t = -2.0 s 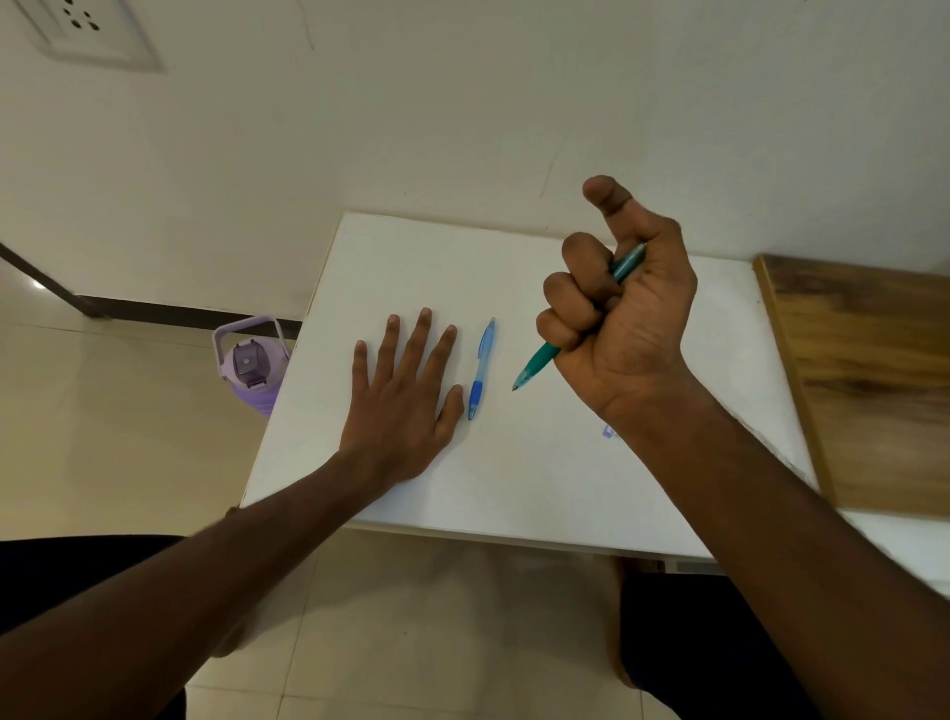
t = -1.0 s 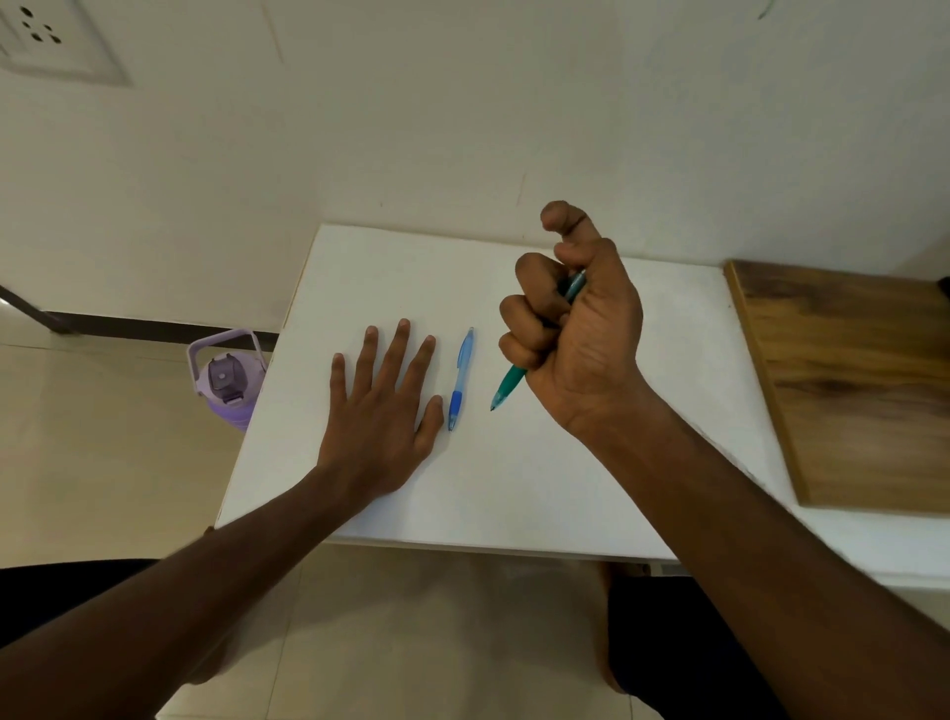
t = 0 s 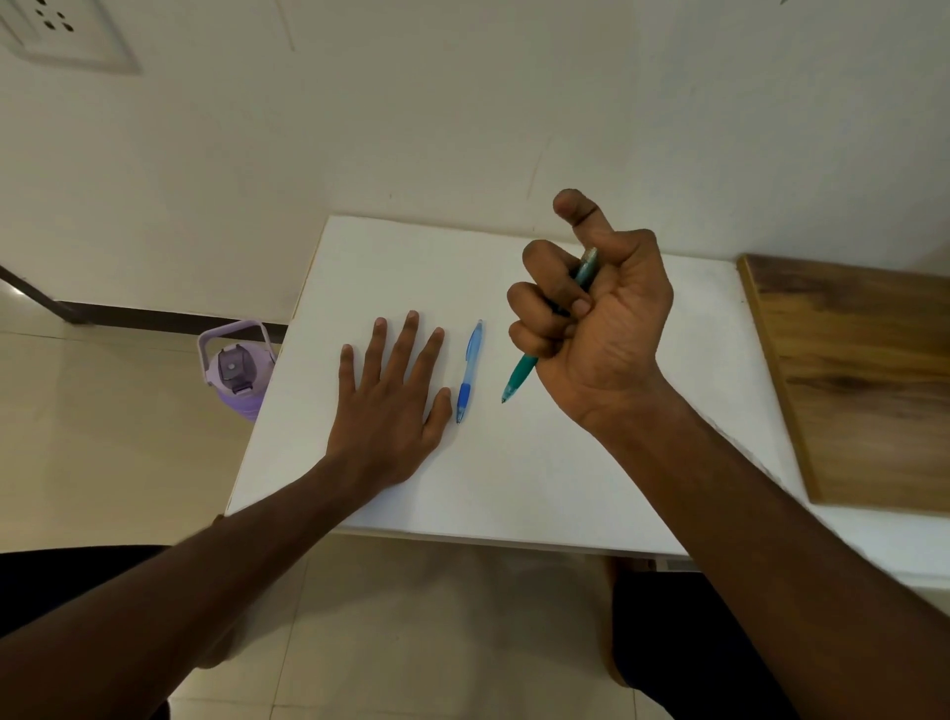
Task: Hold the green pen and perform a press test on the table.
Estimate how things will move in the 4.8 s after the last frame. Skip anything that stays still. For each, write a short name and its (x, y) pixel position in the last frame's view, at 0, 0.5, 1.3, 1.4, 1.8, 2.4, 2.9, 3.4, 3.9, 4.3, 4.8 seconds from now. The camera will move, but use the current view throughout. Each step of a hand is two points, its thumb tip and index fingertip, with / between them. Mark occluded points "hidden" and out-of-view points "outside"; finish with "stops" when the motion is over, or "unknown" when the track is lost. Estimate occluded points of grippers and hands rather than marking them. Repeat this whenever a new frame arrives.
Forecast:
green pen: (551, 324) (533, 323) (563, 305) stops
right hand: (573, 246)/(548, 226) (535, 280)/(546, 268) (604, 223)/(590, 302) (603, 231)/(594, 305) (606, 226)/(594, 301) (609, 223)/(598, 298) (603, 221)/(594, 299) (608, 219)/(596, 295) (610, 219)/(598, 295) (611, 221)/(604, 294) (600, 212)/(597, 296)

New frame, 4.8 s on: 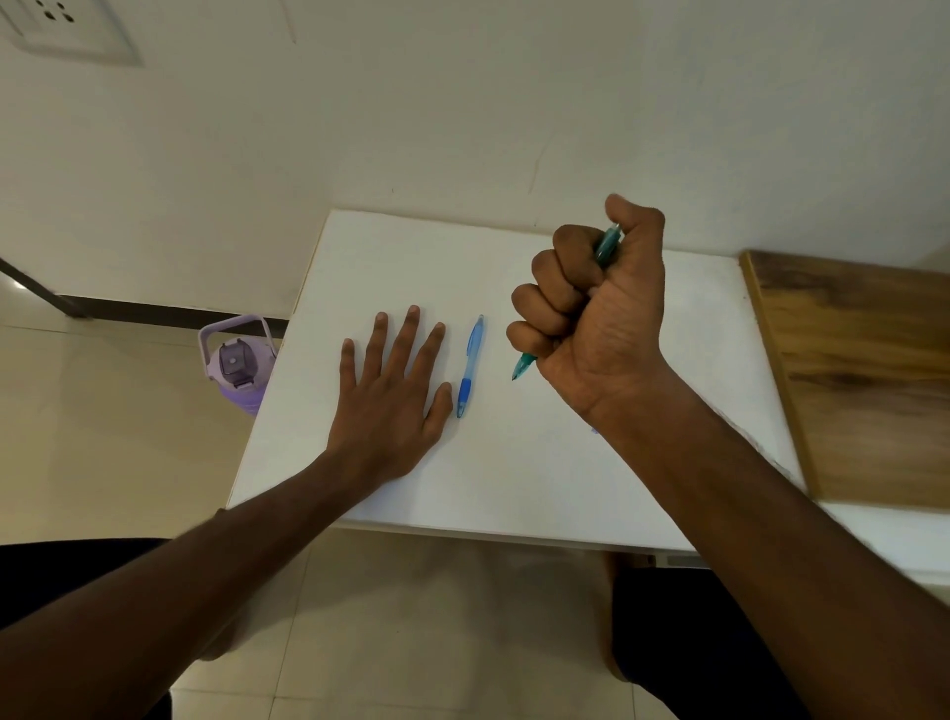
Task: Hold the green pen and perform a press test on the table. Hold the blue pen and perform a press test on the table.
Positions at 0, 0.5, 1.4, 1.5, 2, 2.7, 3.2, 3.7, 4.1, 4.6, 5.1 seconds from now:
green pen: (567, 301) (571, 300) (584, 294) (582, 296) (581, 296) (593, 291) (582, 277) (534, 377) (543, 386) (534, 385) (534, 385)
blue pen: (471, 365) (471, 365) (471, 365) (471, 365) (471, 365) (471, 365) (471, 365) (471, 365) (492, 366) (497, 328) (446, 348)
left hand: (450, 385)/(434, 325) (448, 385)/(434, 325) (449, 383)/(435, 324) (449, 385)/(436, 324) (450, 384)/(437, 326) (417, 343)/(524, 360) (458, 337)/(509, 363) (486, 385)/(435, 388) (504, 391)/(449, 397) (497, 364)/(470, 372) (436, 258)/(475, 288)
right hand: (603, 206)/(600, 290) (613, 205)/(606, 289) (631, 209)/(622, 284) (624, 213)/(621, 286) (640, 210)/(615, 288) (647, 225)/(624, 284) (590, 234)/(577, 239) (521, 341)/(539, 346) (527, 348)/(555, 342) (495, 304)/(501, 334) (429, 324)/(440, 338)

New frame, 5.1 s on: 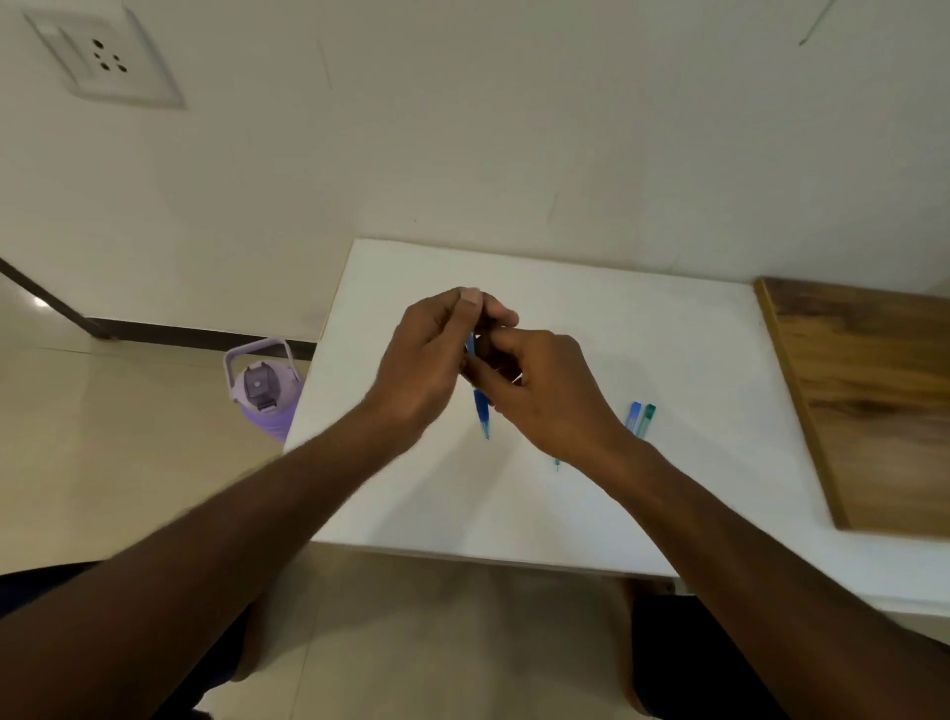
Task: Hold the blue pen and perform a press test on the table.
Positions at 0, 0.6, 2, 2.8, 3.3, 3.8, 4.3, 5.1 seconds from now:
blue pen: (478, 380) (422, 353) (434, 352) (436, 362) (435, 359) (427, 354) (422, 353) (430, 355)
left hand: (466, 293)/(503, 321) (392, 276)/(399, 337) (415, 255)/(415, 334) (424, 271)/(418, 340) (420, 270)/(409, 335) (408, 261)/(401, 330) (393, 264)/(392, 330) (418, 264)/(415, 341)
right hand: (459, 356)/(467, 368) (424, 461)/(444, 375) (409, 443)/(440, 376) (408, 442)/(444, 373) stops

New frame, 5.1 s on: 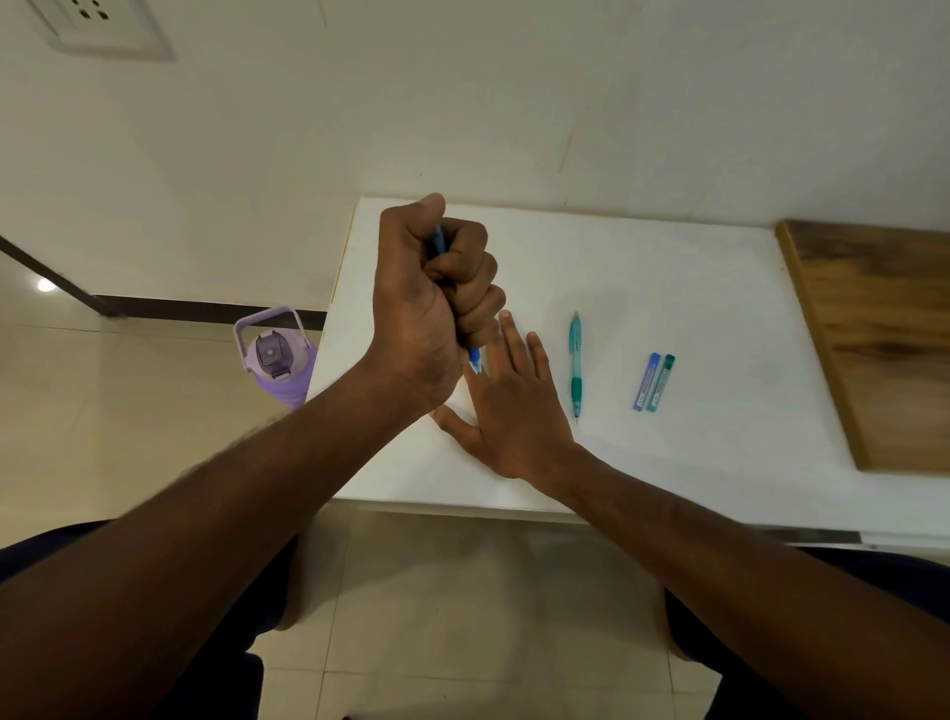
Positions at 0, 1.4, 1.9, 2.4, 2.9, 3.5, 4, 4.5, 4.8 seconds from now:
blue pen: (457, 297) (459, 298) (457, 298) (438, 284) (444, 285) stops
left hand: (438, 205)/(441, 283) (442, 210)/(449, 283) (440, 207)/(442, 280) (404, 193)/(409, 260) (416, 192)/(424, 266) (414, 193)/(427, 263) (429, 195)/(433, 268) (428, 192)/(432, 273) (428, 188)/(425, 269)

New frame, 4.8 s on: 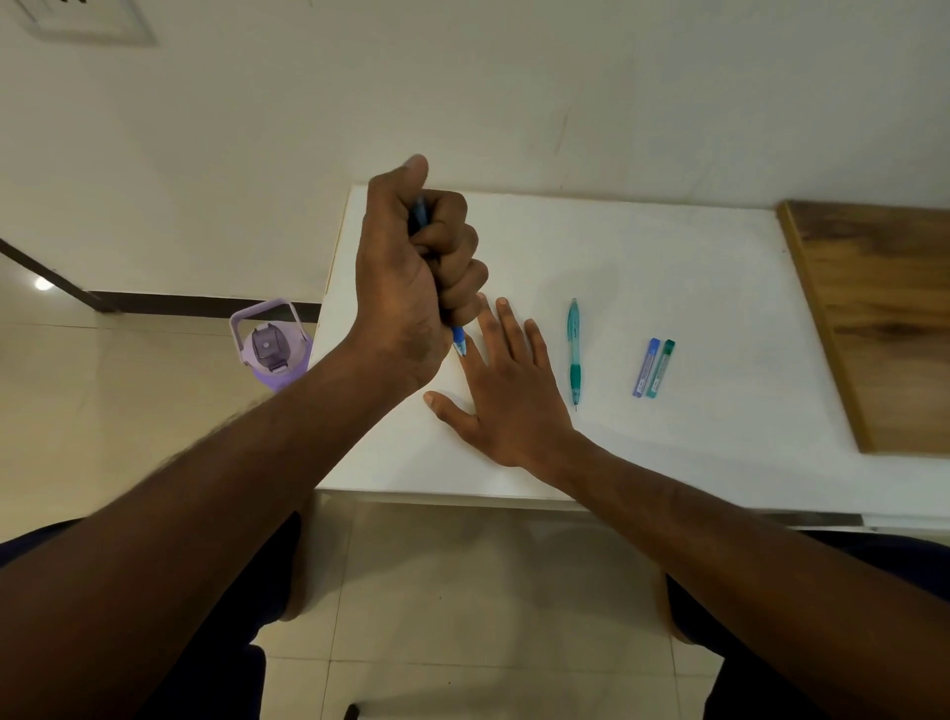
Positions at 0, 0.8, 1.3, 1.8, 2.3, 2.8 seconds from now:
blue pen: (441, 275) (413, 262) (438, 270) (528, 308) (542, 351) (546, 351)
left hand: (418, 172)/(416, 256) (375, 173)/(374, 238) (413, 174)/(423, 222) (526, 219)/(549, 263) (552, 325)/(535, 332) (559, 321)/(533, 339)
right hand: (425, 387)/(457, 318) (501, 359)/(457, 347) (506, 298)/(487, 325) (507, 298)/(516, 290) (562, 317)/(589, 311) (575, 318)/(600, 318)

